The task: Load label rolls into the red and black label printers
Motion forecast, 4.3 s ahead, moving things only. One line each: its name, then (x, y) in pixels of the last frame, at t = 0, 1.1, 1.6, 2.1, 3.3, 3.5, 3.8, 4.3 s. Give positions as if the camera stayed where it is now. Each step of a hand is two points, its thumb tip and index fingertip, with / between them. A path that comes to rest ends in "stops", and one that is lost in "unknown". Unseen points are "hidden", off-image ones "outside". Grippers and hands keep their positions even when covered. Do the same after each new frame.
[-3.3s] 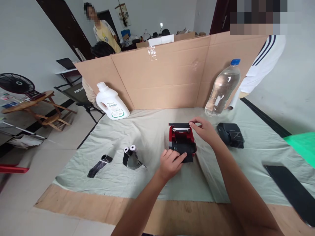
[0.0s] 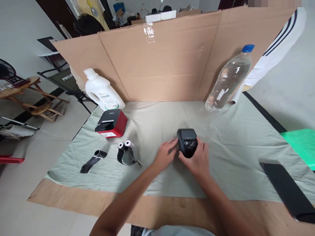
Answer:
small black label printer: (187, 142) (181, 149) (180, 149) (181, 149) (179, 143) stops
black label roll with white core: hidden hidden hidden hidden (146, 141) (98, 154) (105, 163) hidden
left hand: (176, 149)/(180, 139) (166, 155)/(174, 143) (163, 152)/(174, 144) (168, 145)/(168, 131) (145, 142)/(147, 135) (96, 149)/(96, 147) (107, 156)/(104, 159) (121, 149)/(122, 142)
right hand: (182, 151)/(196, 137) (181, 159)/(191, 142) (185, 155)/(192, 142) (185, 154)/(192, 143) (193, 148)/(192, 144) stops

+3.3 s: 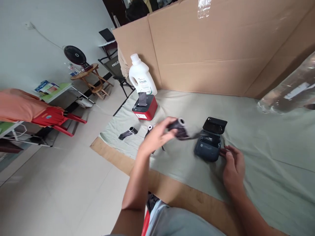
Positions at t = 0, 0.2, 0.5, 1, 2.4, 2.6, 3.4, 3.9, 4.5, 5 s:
small black label printer: (210, 142) (210, 142) (210, 142) (210, 142) (209, 141) (210, 141) (207, 146) (206, 148) stops
black label roll with white core: (149, 130) (149, 130) (149, 130) (149, 130) (206, 142) (206, 142) hidden hidden hidden hidden
black label roll with white core: (179, 128) (135, 129) (136, 139) hidden (138, 139) stops
left hand: (178, 129)/(180, 123) (134, 125)/(134, 124) (138, 133)/(136, 136) (150, 130)/(151, 125) (209, 157)/(207, 146) (209, 157)/(208, 147) (209, 164)/(202, 144) (204, 160)/(194, 146) (203, 164)/(196, 149) (203, 166)/(196, 148)
right hand: (228, 151)/(227, 147) (226, 150)/(225, 146) (226, 151)/(224, 147) (226, 151)/(224, 146) (213, 134)/(206, 132) (212, 134)/(205, 132) (214, 142)/(209, 138) (203, 139)/(212, 130) (208, 138)/(209, 134) (201, 140)/(213, 131)

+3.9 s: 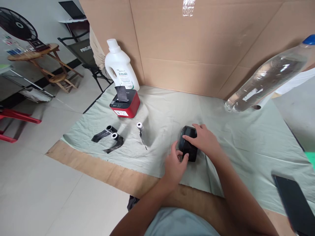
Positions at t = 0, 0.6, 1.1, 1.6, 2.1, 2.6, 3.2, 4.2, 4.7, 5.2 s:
red and black label printer: (125, 104) (125, 104) (125, 104) (125, 104) (125, 104) (125, 103) (174, 109) (193, 135) stops
small black label printer: (188, 143) (189, 143) (188, 144) (233, 130) (246, 139) stops
left hand: (186, 155)/(177, 142) (185, 159)/(179, 144) (186, 160)/(179, 144) (186, 174)/(189, 161) (163, 156)/(168, 148) (115, 98)/(118, 101) (163, 109)/(163, 103) (179, 139)/(178, 128) (177, 144)/(184, 137) (177, 138)/(182, 140)
right hand: (185, 135)/(192, 126) (190, 134)/(190, 130) (184, 136)/(193, 127) (226, 131)/(241, 120) (224, 127)/(243, 113) (123, 114)/(133, 95) (167, 124)/(184, 101) (186, 151)/(208, 130) (188, 152)/(209, 132) (187, 152)/(204, 134)

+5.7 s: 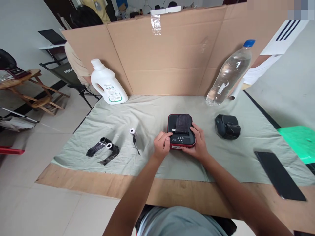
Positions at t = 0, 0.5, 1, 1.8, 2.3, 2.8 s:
left hand: (167, 137)/(173, 134) (165, 139)/(171, 135) (167, 134)/(168, 141) (168, 137)/(171, 132) stops
right hand: (180, 146)/(190, 127) (180, 146)/(191, 126) (180, 146)/(191, 126) (180, 145)/(197, 123) (188, 141)/(183, 129) (190, 132)/(179, 131)

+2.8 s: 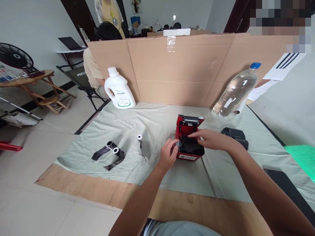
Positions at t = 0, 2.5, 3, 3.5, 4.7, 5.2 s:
thin black label roll: (109, 146) (109, 146) (113, 141) (176, 144) (188, 138) (188, 138)
black label roll with white core: (189, 142) (117, 122) (123, 122) stops
right hand: (200, 143)/(188, 142) (110, 125)/(112, 123) (116, 138)/(107, 138) (178, 141)/(174, 134) (190, 134)/(187, 132) (191, 134)/(187, 132)

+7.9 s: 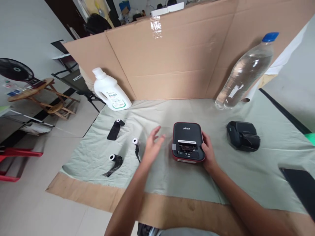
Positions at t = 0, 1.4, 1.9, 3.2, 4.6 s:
red and black label printer: (188, 142) (186, 143) (181, 145) (116, 119) (117, 123)
small black label printer: (243, 136) (243, 136) (243, 136) (243, 136) (185, 146)
black label roll with white core: (118, 126) (124, 152) stops
left hand: (162, 134)/(160, 127) (125, 149)/(124, 141) (174, 146)/(177, 139) (106, 121)/(110, 121) (177, 147)/(180, 145)
right hand: (202, 142)/(199, 131) (201, 141)/(199, 131) (189, 158)/(199, 137) (116, 129)/(125, 115) (182, 156)/(197, 139)

